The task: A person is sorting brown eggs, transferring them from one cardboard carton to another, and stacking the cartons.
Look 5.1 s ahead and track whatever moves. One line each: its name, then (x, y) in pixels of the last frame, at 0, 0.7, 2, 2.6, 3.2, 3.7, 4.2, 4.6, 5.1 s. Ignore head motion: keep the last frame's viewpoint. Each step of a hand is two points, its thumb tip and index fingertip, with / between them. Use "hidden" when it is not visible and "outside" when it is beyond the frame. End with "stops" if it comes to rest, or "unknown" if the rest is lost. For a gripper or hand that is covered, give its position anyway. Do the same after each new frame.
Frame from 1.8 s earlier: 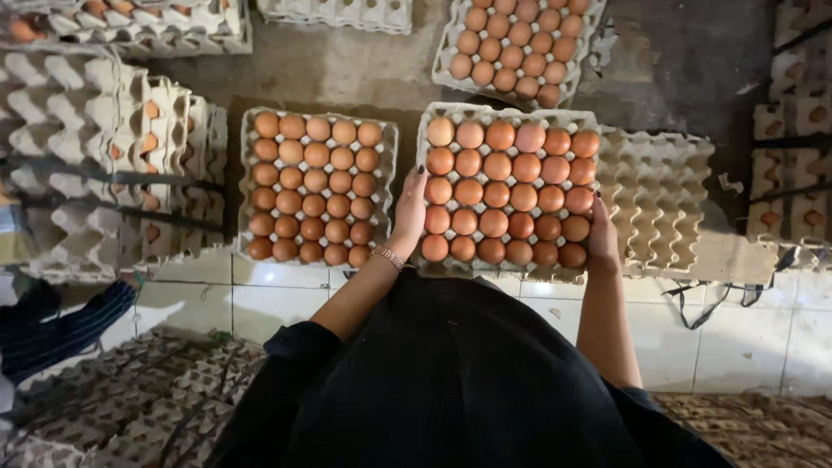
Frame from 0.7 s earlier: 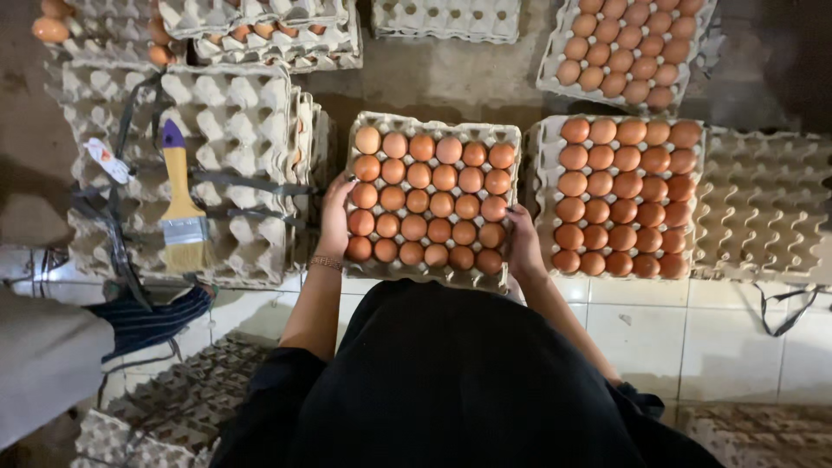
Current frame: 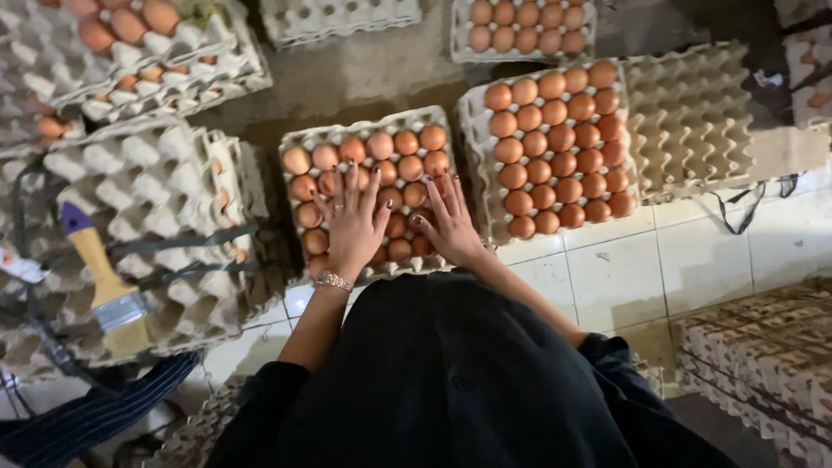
cardboard tray full of brown eggs: (555, 151) (537, 160) (377, 217) (372, 201) stops
brown egg: hidden hidden (540, 187) (540, 187) (540, 187) (530, 184) (535, 183) (558, 166) (571, 143)
left hand: (390, 210)/(380, 178) (474, 164)/(460, 161) (304, 214)/(295, 196) (295, 201)/(280, 186) (469, 161)/(472, 143) (497, 200)/(492, 179) (527, 230)/(524, 209) (567, 196)/(546, 159) (585, 166)/(559, 133)
right hand: (419, 224)/(432, 188) (609, 153)/(605, 153) (457, 218)/(458, 193) (455, 204)/(458, 180) (583, 199)/(579, 190) (527, 205)/(526, 185) (530, 197)/(526, 173) (558, 154)/(553, 152) (576, 142)/(564, 132)

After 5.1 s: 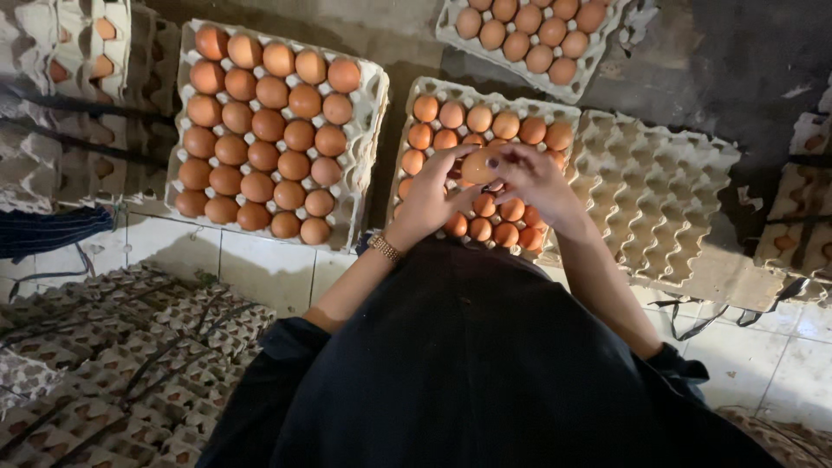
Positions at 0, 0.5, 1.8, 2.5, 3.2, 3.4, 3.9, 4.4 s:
brown egg: (480, 168) (487, 153) (569, 89) (580, 98) (553, 199) (547, 212) (612, 209) (643, 167)
left hand: (489, 198)/(477, 153) (467, 195)/(455, 141) (363, 94)/(336, 36) (435, 125)/(399, 47) (425, 191)/(426, 161) (420, 182)/(420, 156) (487, 103)/(485, 83) (499, 32)/(507, 45)
right hand: (491, 170)/(493, 156) (488, 173)/(497, 149) (562, 117)/(579, 101) (566, 124)/(585, 102) (532, 218)/(565, 199) (527, 230)/(560, 210) (586, 228)/(622, 214) (620, 187)/(650, 172)

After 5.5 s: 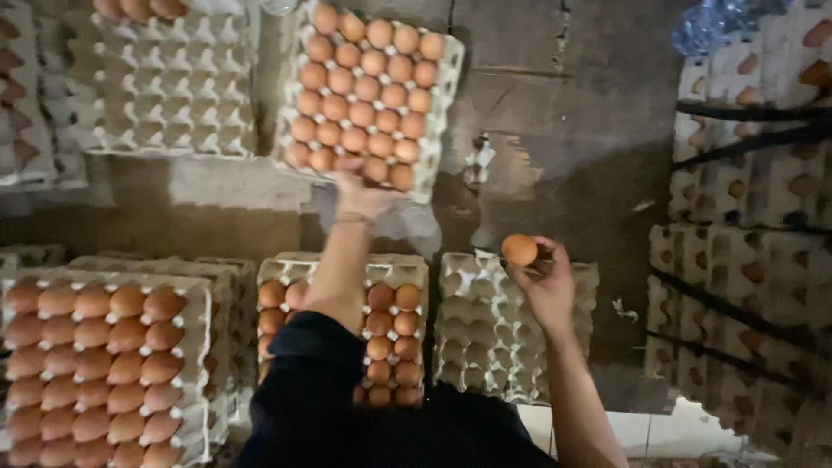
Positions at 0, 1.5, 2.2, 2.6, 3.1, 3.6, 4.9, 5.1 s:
cardboard tray full of brown eggs: (369, 99) (356, 89) stops
empty pale grey egg tray: hidden outside (563, 163) (530, 181) stops
brown egg: (520, 250) (327, 257) (374, 263) (314, 331) (245, 359) (112, 375) outside outside
left hand: (364, 171)/(369, 169) (355, 263)/(328, 242) (397, 295)/(370, 257) (337, 356)/(300, 321) (275, 385)/(236, 345) (131, 407)/(98, 371) outside outside
right hand: (512, 276)/(540, 250) outside (485, 237)/(485, 234) (469, 262)/(472, 242) (385, 286)/(382, 263) (194, 363)/(183, 341) (141, 379)/(136, 352) (139, 359)/(150, 329)

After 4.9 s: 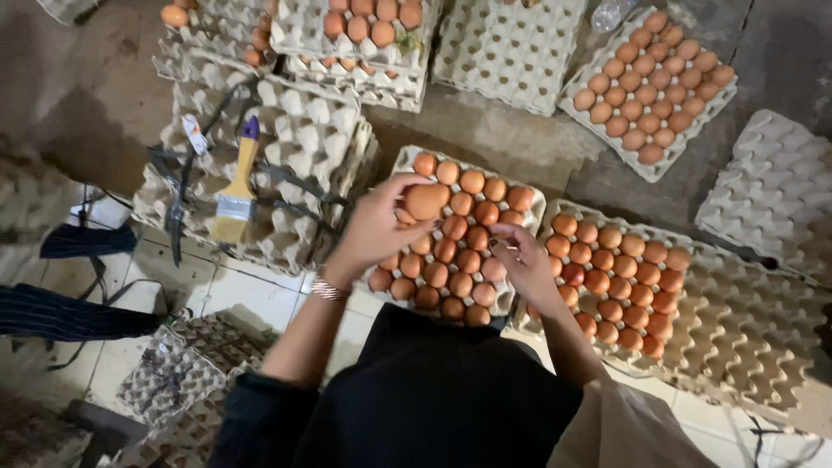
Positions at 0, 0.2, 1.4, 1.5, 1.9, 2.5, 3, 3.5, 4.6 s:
brown egg: (425, 200) (307, 104) (166, 41) (155, 40) (172, 38) (181, 36) (191, 33) (191, 33) hidden
brown egg: (334, 25) (334, 25) (334, 25) (334, 25) (334, 25) (334, 25) (341, 30) (332, 11) (598, 287)
left hand: (436, 230)/(433, 184) (315, 133)/(309, 81) (182, 35)/(166, 23) (164, 31)/(155, 24) (177, 42)/(169, 36) outside (332, 52)/(348, 32) (336, 39)/(335, 1) (586, 305)/(599, 280)
right hand: (495, 252)/(495, 231) (478, 241)/(486, 223) (467, 225)/(500, 206) (470, 233)/(505, 216) (473, 232)/(506, 224) (458, 205)/(483, 193) (412, 191)/(427, 165) (437, 243)/(458, 220) (653, 367)/(656, 356)

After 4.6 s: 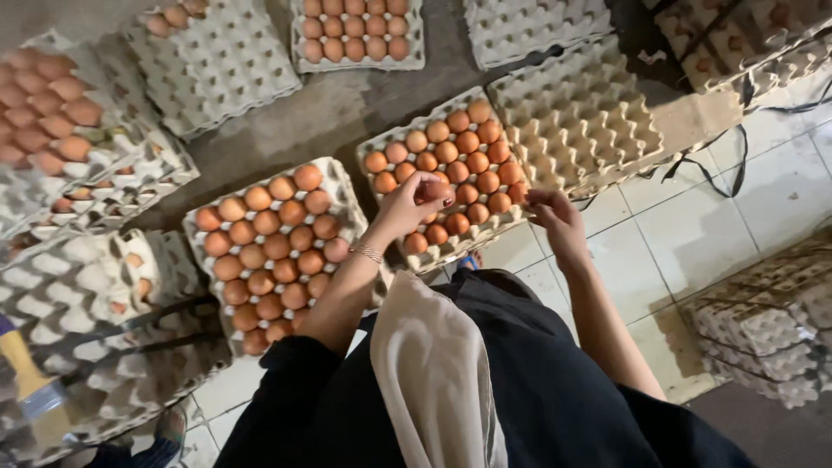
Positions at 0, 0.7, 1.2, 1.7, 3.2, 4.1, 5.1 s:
empty beige cardboard egg tray: (576, 117) (576, 117) (576, 117) (576, 117) (571, 120) (583, 45) (298, 251)
brown egg: (435, 191) (449, 207) stops
left hand: (445, 211)/(439, 183) (423, 218)/(421, 196) (363, 236)/(359, 215) (310, 282)/(301, 263) (428, 239)/(401, 245) (458, 227)/(444, 209) (240, 328)/(215, 316)
right hand: (531, 212)/(528, 201) (610, 242)/(511, 228) (559, 306)/(494, 267) unknown

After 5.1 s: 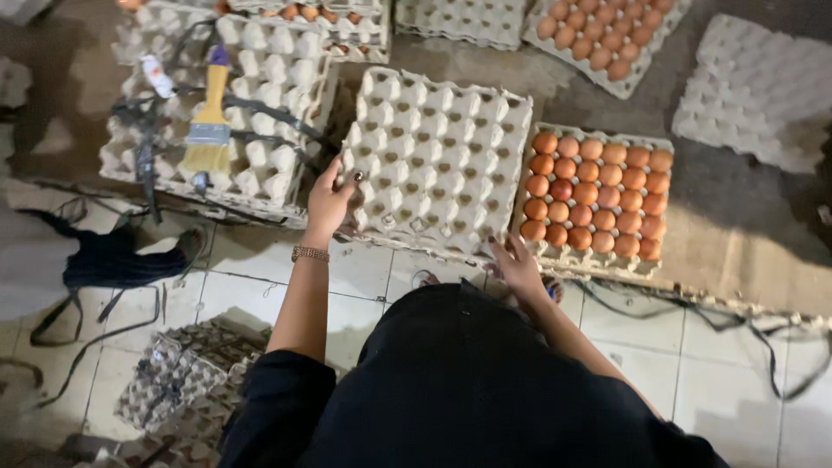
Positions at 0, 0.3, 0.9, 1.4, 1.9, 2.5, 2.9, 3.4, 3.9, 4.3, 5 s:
empty beige cardboard egg tray: (437, 159) (429, 157) (428, 152) (431, 153) (430, 153) (666, 126) (817, 211) (767, 218) (767, 218) (767, 218) (744, 222)
left hand: (359, 185)/(341, 164) (357, 178)/(338, 159) (435, 198)/(427, 164) (432, 199)/(422, 166) (424, 196)/(421, 173) (642, 182)/(663, 145) (558, 173)/(546, 152) (517, 184)/(506, 193) (520, 186)/(513, 187) (518, 186)/(511, 185) (542, 190)/(528, 211)
right hand: (491, 245)/(499, 245) (489, 242)/(501, 234) (490, 253)/(502, 238) (534, 255)/(534, 242) (590, 241)/(586, 232) (669, 226)/(667, 212) (764, 267)/(752, 259) (674, 231)/(665, 250) (662, 221)/(636, 226) (652, 222)/(639, 222) (698, 249)/(662, 263)

